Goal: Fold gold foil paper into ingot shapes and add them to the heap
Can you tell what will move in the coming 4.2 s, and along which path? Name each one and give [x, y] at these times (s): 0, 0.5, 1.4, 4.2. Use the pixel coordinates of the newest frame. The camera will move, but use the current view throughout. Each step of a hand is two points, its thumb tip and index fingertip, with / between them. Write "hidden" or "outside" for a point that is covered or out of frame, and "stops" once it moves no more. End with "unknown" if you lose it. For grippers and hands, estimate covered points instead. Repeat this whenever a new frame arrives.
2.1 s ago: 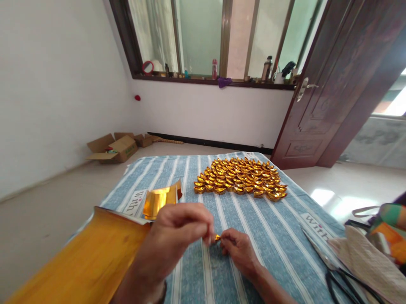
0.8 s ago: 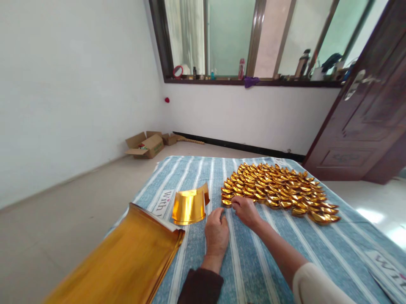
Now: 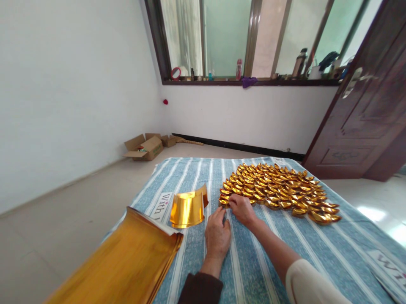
right hand: [231, 201]/[227, 205] [232, 202]/[228, 204] [264, 235]/[260, 240] [198, 226]/[194, 224]

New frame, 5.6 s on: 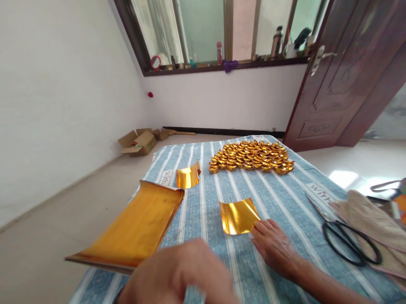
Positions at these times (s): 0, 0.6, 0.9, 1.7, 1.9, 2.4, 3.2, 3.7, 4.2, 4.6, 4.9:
small gold foil sheet: [239, 216] [240, 213] [241, 201] [242, 214] [241, 213] [241, 217] stops
right hand: [254, 234]/[253, 239] [251, 204]/[253, 209] [256, 201]/[251, 201] [259, 219]/[256, 222] [254, 212]/[255, 218] [255, 214]/[255, 214] [256, 214]/[254, 213] [256, 215]/[254, 209] [259, 223]/[249, 220] stops

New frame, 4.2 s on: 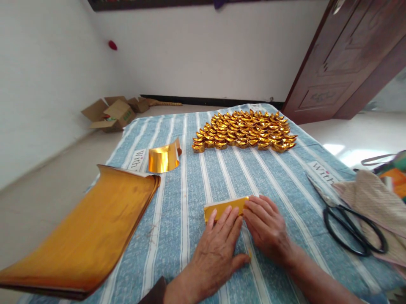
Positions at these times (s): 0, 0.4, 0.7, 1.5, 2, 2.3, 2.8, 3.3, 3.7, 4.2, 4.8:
left hand: [249, 257]/[245, 219] [247, 258]/[243, 215] [246, 257]/[243, 216] [246, 256]/[242, 214] [246, 257]/[242, 215] [247, 256]/[243, 215] [247, 258]/[242, 215] [246, 258]/[240, 214] [244, 260]/[240, 219] [236, 251]/[235, 223] [219, 244]/[223, 224]
right hand: [250, 216]/[238, 214] [248, 218]/[238, 214] [248, 218]/[239, 213] [248, 218]/[239, 212] [248, 219]/[239, 213] [248, 220]/[239, 213] [247, 224]/[238, 215] [246, 226]/[238, 217] [244, 227]/[237, 218] [248, 226]/[245, 219] [254, 222]/[249, 217]

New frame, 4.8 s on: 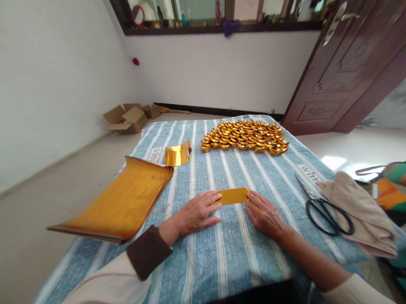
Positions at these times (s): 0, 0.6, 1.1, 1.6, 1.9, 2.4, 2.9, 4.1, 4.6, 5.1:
small gold foil sheet: [230, 197] [229, 197] [230, 197] [230, 196] [230, 197] [226, 196] [227, 189] [227, 183] stops
left hand: [218, 222]/[222, 208] [210, 222]/[214, 210] [212, 218]/[211, 213] [213, 210]/[213, 210] [212, 210]/[214, 208] [214, 208]/[215, 205] [217, 207]/[223, 202] [216, 196]/[219, 197] [216, 194]/[219, 198] [215, 192]/[216, 195]
right hand: [248, 207]/[244, 204] [250, 205]/[247, 205] [253, 202]/[252, 205] [249, 192]/[248, 189] [245, 192]/[242, 189] [243, 185]/[240, 186] [237, 175]/[238, 175] [222, 198]/[223, 203] [222, 195]/[224, 201] [223, 192]/[218, 190]

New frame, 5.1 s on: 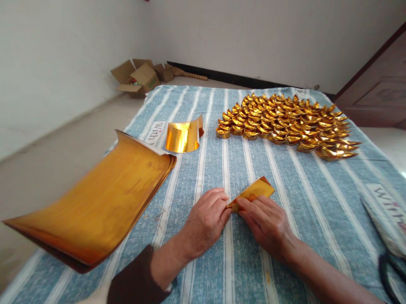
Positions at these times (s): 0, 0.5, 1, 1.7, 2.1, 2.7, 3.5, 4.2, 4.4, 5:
left hand: [232, 208]/[232, 210] [244, 247]/[249, 231] [243, 245]/[246, 222] [243, 244]/[246, 221] [244, 245]/[247, 221] [244, 245]/[247, 221] [241, 244]/[248, 219] [244, 243]/[248, 217] [244, 244]/[248, 217] [248, 245]/[247, 217]
right hand: [244, 209]/[237, 204] [245, 208]/[240, 202] [244, 207]/[242, 212] [245, 208]/[244, 219] [245, 207]/[246, 221] [244, 207]/[242, 215] [244, 207]/[244, 217] [246, 219]/[240, 216] [246, 222]/[239, 215] [264, 229]/[251, 218]

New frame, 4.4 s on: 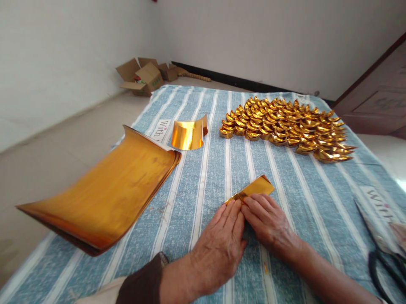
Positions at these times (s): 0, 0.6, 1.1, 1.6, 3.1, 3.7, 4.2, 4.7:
small gold foil sheet: [251, 192] [252, 193] [251, 192] [250, 192] [249, 193] [248, 195] [246, 201] [248, 201]
left hand: [244, 237]/[248, 212] [247, 238]/[247, 213] [245, 238]/[246, 213] [244, 240]/[244, 210] [225, 219]/[224, 205] [240, 234]/[241, 213] [234, 224]/[236, 209] [229, 206]/[231, 203]
right hand: [246, 216]/[239, 210] [262, 223]/[250, 213] [253, 222]/[240, 209] [255, 223]/[238, 211] [252, 218]/[237, 210] [252, 219]/[236, 210] [270, 199]/[262, 190] [266, 197]/[260, 191]

